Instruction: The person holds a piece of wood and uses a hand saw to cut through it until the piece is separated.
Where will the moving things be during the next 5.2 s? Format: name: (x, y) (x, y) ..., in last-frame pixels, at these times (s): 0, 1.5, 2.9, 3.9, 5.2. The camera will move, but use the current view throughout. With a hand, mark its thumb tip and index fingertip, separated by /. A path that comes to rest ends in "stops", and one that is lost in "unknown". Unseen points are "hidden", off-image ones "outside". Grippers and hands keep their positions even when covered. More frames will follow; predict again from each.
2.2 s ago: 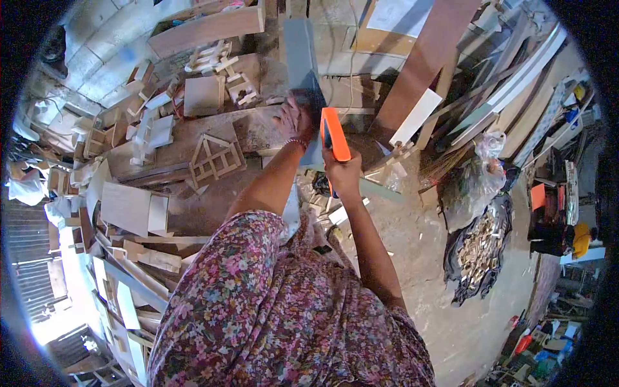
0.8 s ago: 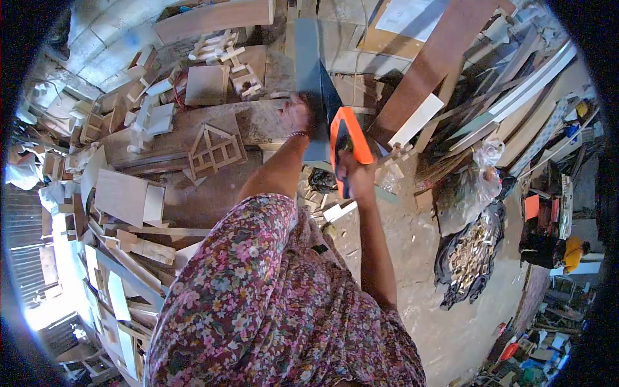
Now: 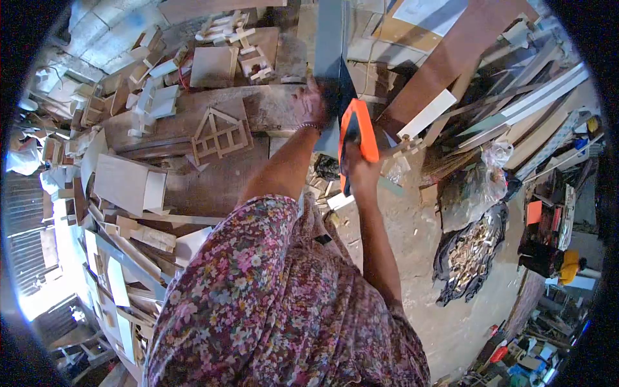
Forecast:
hand saw with orange handle: (353, 112) (356, 115) (350, 100) (360, 103) (353, 136)
right hand: (346, 147)/(349, 154) (351, 152)/(354, 158) (342, 132)/(346, 137) (355, 133)/(359, 146) (344, 176)/(346, 181)

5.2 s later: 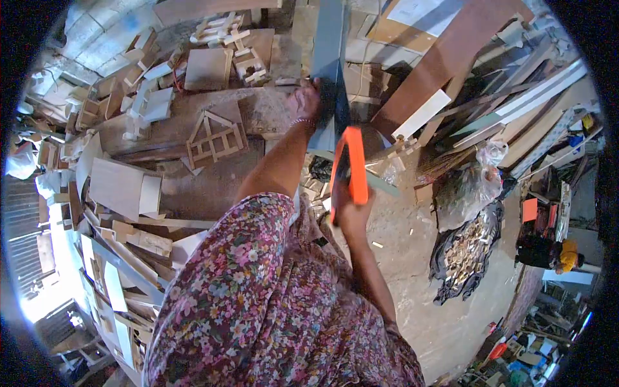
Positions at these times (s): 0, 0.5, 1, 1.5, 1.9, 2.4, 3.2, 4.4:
hand saw with orange handle: (348, 138) (344, 109) (344, 113) (349, 138) (349, 110) (354, 110) (350, 154) (350, 110)
left hand: (317, 83)/(307, 90) (317, 74)/(305, 74) (316, 70)/(306, 83) (321, 74)/(307, 80) (319, 74)/(309, 79) (320, 76)/(307, 83) (321, 75)/(311, 86) (317, 72)/(310, 82)
right hand: (340, 178)/(342, 183) (334, 143)/(337, 151) (333, 144)/(336, 152) (343, 179)/(344, 186) (340, 144)/(342, 152) (349, 144)/(353, 151) (341, 202)/(344, 207) (340, 146)/(344, 154)

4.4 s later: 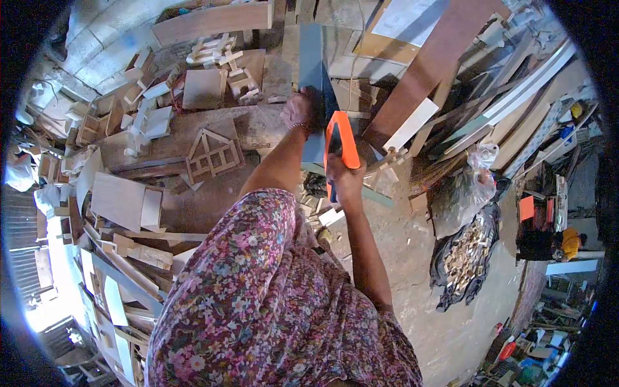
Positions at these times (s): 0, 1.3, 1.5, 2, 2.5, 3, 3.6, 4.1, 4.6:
hand saw with orange handle: (337, 122) (341, 129) (339, 123) (332, 121) (332, 123) (329, 125) (333, 123) (342, 167) (333, 128)
left hand: (306, 89)/(300, 99) (312, 122)/(307, 102) (316, 121)/(308, 104) (308, 117)/(300, 104) (308, 111)/(301, 96) (314, 110)/(298, 95) (305, 115)/(300, 96) (309, 114)/(300, 99) (310, 111)/(299, 94)
right hand: (330, 156)/(334, 163) (334, 158)/(336, 163) (330, 150)/(333, 153) (321, 150)/(325, 154) (324, 152)/(328, 160) (318, 156)/(323, 160) (332, 150)/(335, 158) (338, 211)/(341, 216) (329, 162)/(332, 169)

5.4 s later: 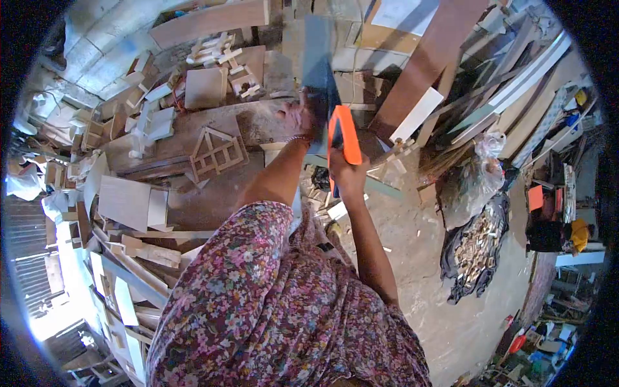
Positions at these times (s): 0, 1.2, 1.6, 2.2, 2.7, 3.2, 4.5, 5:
hand saw with orange handle: (339, 117) (345, 113) (342, 115) (333, 122) (336, 122) (336, 132) (345, 137) (339, 147)
grey-blue wooden plank: (316, 76) (319, 78) (311, 74) (309, 77) (308, 74) (310, 78) (304, 70) (308, 78)
left hand: (307, 108)/(304, 89) (304, 107)/(303, 90) (307, 100)/(294, 102) (302, 94)/(289, 93) (304, 91)/(289, 95) (307, 97)/(293, 96) (303, 89)/(293, 93) (304, 98)/(292, 93)
right hand: (332, 152)/(336, 159) (342, 138)/(346, 145) (339, 150)/(341, 158) (325, 163)/(330, 165) (331, 162)/(334, 164) (332, 174)/(336, 176) (343, 181)/(347, 179) (339, 198)/(343, 202)

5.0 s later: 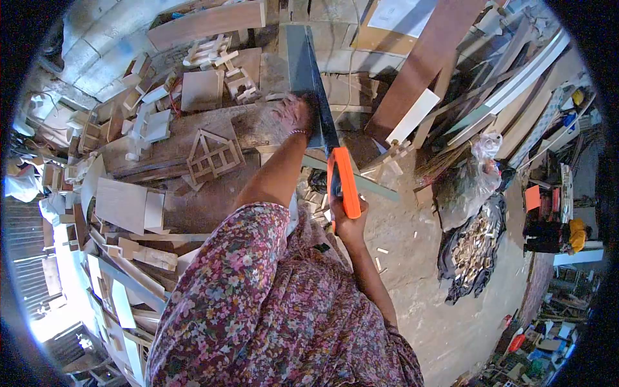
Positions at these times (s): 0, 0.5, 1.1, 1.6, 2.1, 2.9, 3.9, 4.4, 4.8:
hand saw with orange handle: (335, 149) (336, 157) (335, 122) (329, 133) (336, 147) (336, 118) (330, 125) (332, 144) (337, 116)
left hand: (300, 100)/(288, 96) (302, 95)/(292, 99) (309, 99)/(296, 101) (295, 102)/(288, 101) (300, 96)/(293, 104) stops
right hand: (335, 200)/(338, 204) (332, 210)/(336, 214) (330, 160)/(335, 167) (320, 173)/(322, 177) (333, 192)/(336, 196) (338, 148)/(340, 156) (327, 163)/(329, 168) (327, 185)/(331, 185) (336, 148)/(339, 154)

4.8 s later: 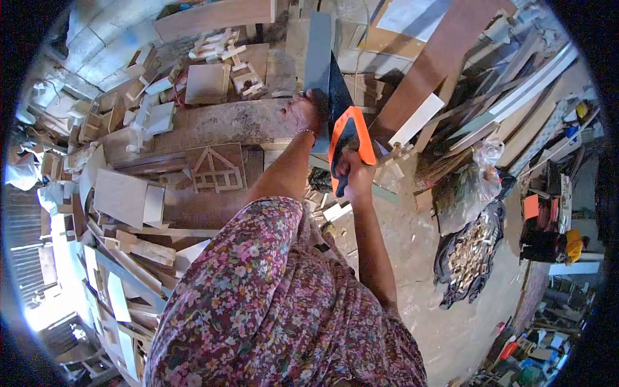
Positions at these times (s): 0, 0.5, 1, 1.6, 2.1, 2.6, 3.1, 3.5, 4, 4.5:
hand saw with orange handle: (345, 117) (342, 150) (337, 117) (342, 154) (343, 122) (335, 120) (342, 152) (339, 121) (344, 121) (347, 159)
right hand: (343, 150)/(346, 156) (336, 196)/(338, 200) (330, 150)/(333, 157) (334, 198)/(338, 204) (336, 154)/(340, 161) (330, 156)/(333, 161) (334, 197)/(338, 205) (330, 156)/(334, 160) (339, 150)/(343, 164) (339, 206)/(342, 207)

